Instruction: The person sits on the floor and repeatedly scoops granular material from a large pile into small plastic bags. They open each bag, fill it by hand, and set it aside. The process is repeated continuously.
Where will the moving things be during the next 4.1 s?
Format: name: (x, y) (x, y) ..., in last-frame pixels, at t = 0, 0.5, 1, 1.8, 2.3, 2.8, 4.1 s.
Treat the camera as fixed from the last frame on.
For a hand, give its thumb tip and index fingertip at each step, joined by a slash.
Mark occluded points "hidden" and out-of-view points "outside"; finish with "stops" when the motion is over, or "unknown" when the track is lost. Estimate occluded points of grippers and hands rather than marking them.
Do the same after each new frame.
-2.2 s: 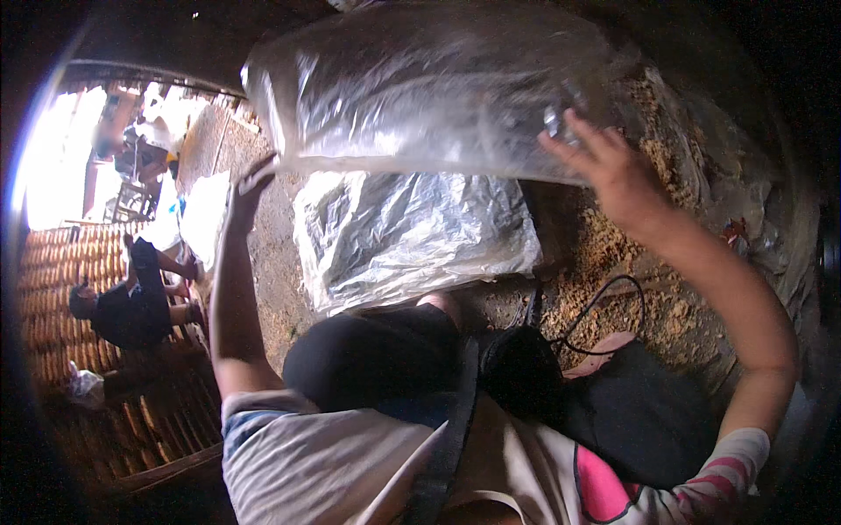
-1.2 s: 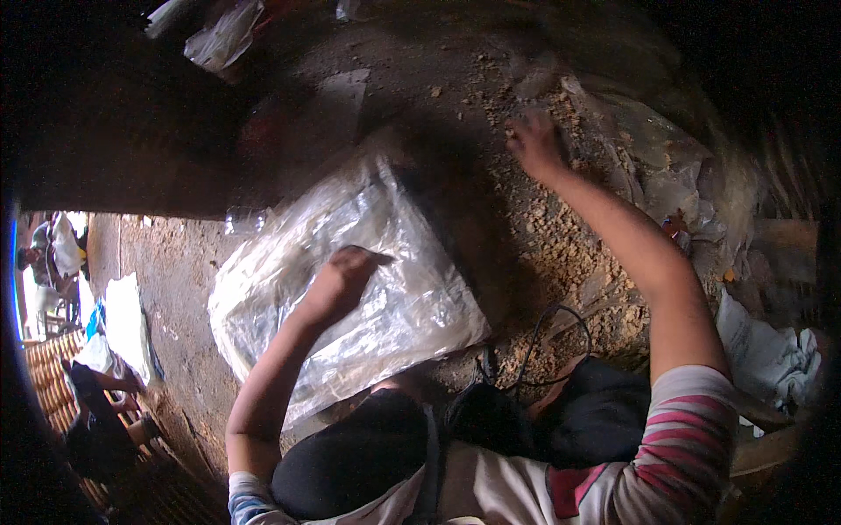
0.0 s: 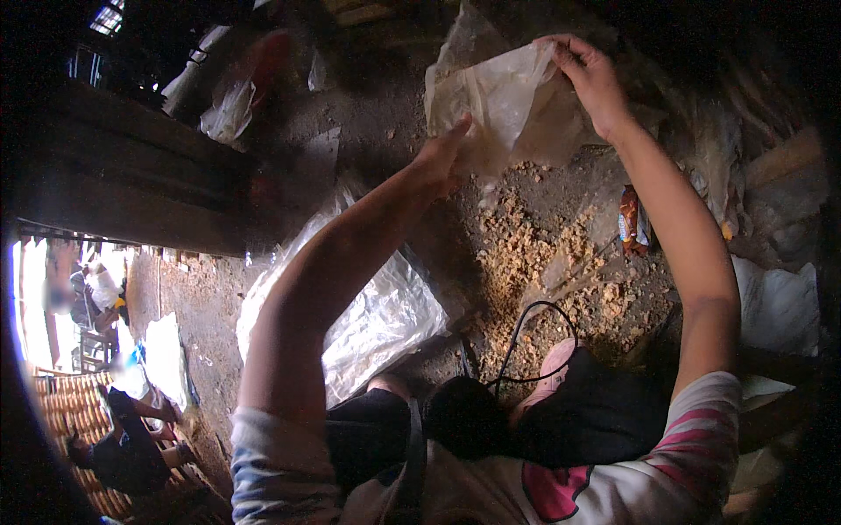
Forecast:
cloudy soiled plastic bag: (502, 102) (583, 159) (569, 72) (534, 149) (537, 212) (524, 180) (422, 162)
left hand: (463, 126)/(449, 139) (514, 45)/(528, 33) outside (465, 160)/(490, 154) (481, 170)/(506, 151) (483, 162)/(476, 141) (353, 26)/(410, 25)
right hand: (550, 52)/(536, 48) (656, 131)/(645, 62) (652, 51)/(645, 41) (474, 192)/(488, 188) (546, 223)/(565, 148) (578, 189)/(568, 150) (507, 43)/(509, 23)

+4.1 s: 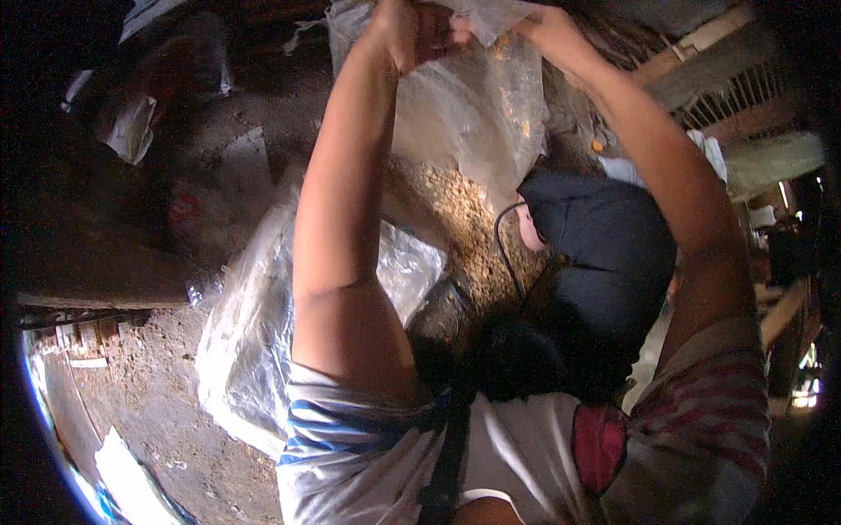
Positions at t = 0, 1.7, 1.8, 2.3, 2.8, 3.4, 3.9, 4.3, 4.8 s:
stack of flattened plastic bags: (269, 315) (269, 315) (269, 315) (269, 315) (315, 283) (294, 335) (365, 207) (396, 147) (396, 147)
cloudy soiled plastic bag: (467, 98) outside outside (356, 47) (377, 42) (386, 34) (392, 23) (398, 7) (426, 8)
left hand: outside/(448, 7) (287, 177)/(254, 198) (350, 221)/(315, 225) (389, 235)/(339, 263) (358, 268)/(340, 266) (327, 310)/(327, 317) (366, 151)/(356, 165) (415, 81)/(340, 89) outside
right hand: (509, 30)/(503, 19) outside outside outside outside outside outside outside outside

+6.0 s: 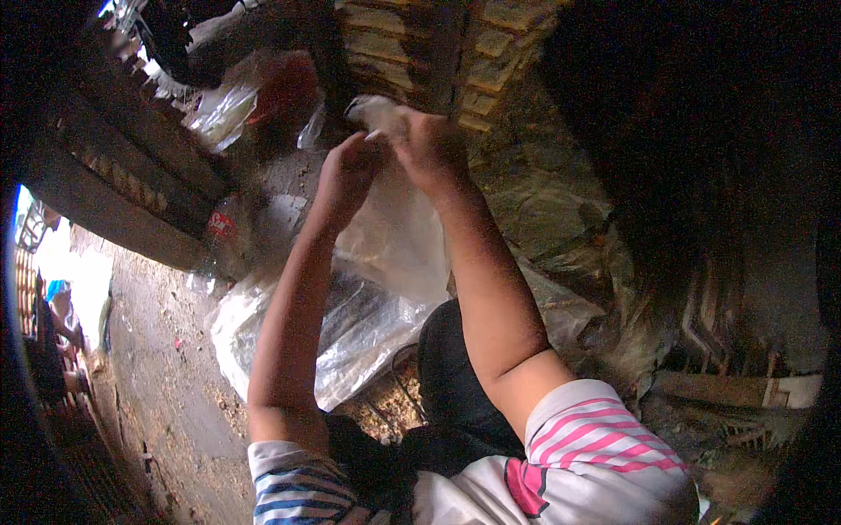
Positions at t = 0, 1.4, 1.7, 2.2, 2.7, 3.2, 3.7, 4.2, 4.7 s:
cloudy soiled plastic bag: (394, 217) (534, 345) (546, 373) (524, 441) (491, 433) (473, 406) (458, 384) (415, 390) (459, 345)
left hand: (387, 151)/(386, 146) (542, 300)/(557, 264) (518, 293)/(542, 239) (600, 444)/(614, 412) (582, 421)/(596, 396) (551, 392)/(592, 387) (535, 389)/(568, 348) (471, 405)/(494, 387) (391, 265)/(396, 251)
right hand: (377, 131)/(393, 121) (650, 353)/(654, 337) (651, 405)/(659, 384) (626, 453)/(650, 428) (552, 417)/(582, 384) (520, 389)/(549, 360) (508, 356)/(529, 336) (461, 368)/(484, 346) (559, 405)/(575, 386)

